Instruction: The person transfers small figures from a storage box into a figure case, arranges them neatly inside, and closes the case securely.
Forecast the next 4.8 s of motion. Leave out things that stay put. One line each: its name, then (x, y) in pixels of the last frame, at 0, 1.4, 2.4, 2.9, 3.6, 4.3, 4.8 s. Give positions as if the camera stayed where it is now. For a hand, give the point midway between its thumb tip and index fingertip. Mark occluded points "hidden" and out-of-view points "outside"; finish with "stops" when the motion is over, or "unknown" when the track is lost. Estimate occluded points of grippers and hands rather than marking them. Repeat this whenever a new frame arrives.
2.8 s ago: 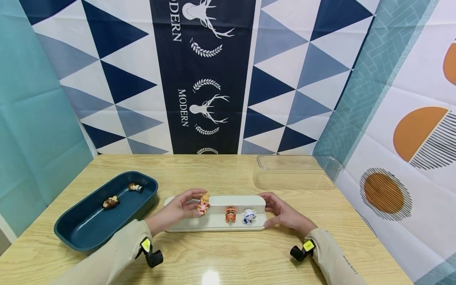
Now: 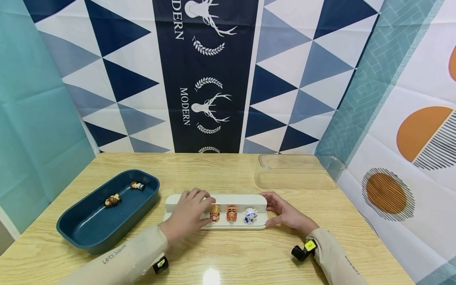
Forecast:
left hand: (221, 212) (180, 182) (148, 175) (143, 183) (141, 186) (145, 188) (150, 185)

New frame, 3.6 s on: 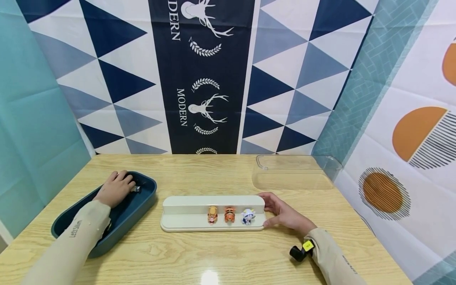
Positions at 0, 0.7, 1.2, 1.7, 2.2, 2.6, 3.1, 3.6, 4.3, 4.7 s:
brown-haired figurine with blue base: (135, 188) (137, 190) (141, 187) (145, 179) (153, 176) (158, 178) (169, 180) (180, 189) (192, 206) (194, 212)
left hand: (138, 188) (141, 189) (147, 186) (148, 175) (155, 169) (163, 167) (174, 169) (186, 179) (202, 196) (204, 203)

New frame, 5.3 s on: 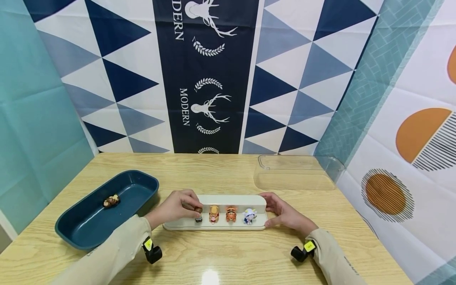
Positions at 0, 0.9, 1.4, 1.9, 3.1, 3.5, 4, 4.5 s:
left hand: (209, 212) (210, 212) (209, 211) (207, 211) (163, 188) (147, 183) (132, 189) (126, 194)

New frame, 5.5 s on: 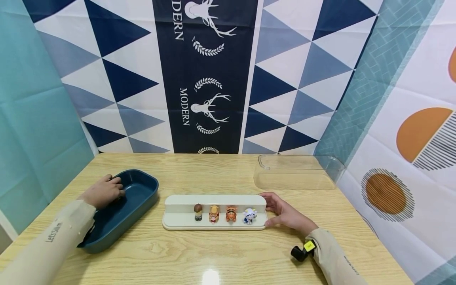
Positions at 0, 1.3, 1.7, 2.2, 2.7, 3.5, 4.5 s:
brown and cream animal figurine: hidden (132, 162) (141, 160) (155, 164) (165, 177) (175, 205) (180, 213)
left hand: (127, 197) (145, 162) (155, 158) (169, 163) (176, 176) (185, 202) (191, 209)

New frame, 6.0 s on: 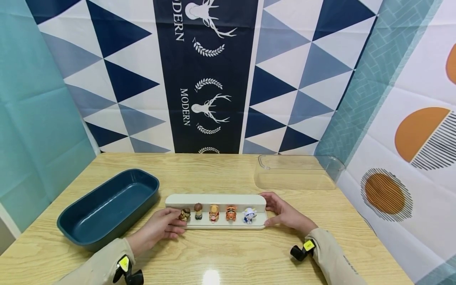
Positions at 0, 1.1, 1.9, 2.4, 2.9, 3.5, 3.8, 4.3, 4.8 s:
left hand: (189, 214) (184, 212) (170, 210) stops
right hand: (268, 209) (268, 209) (268, 209) (268, 209) (268, 209) (269, 208) (276, 204) (287, 185) (291, 171)

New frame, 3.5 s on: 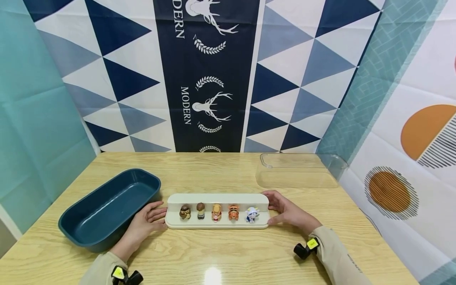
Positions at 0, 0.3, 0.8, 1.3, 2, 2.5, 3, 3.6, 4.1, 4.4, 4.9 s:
clear plastic case cover: (301, 170) (301, 170) (301, 170) (301, 170) (301, 170) (301, 169) (303, 162) (293, 155) (273, 161) (265, 168) (246, 180)
right hand: (272, 208) (278, 203) (290, 184) (294, 169) (294, 169) (295, 168) (295, 158) (283, 150) (263, 157) (252, 162) (234, 174)

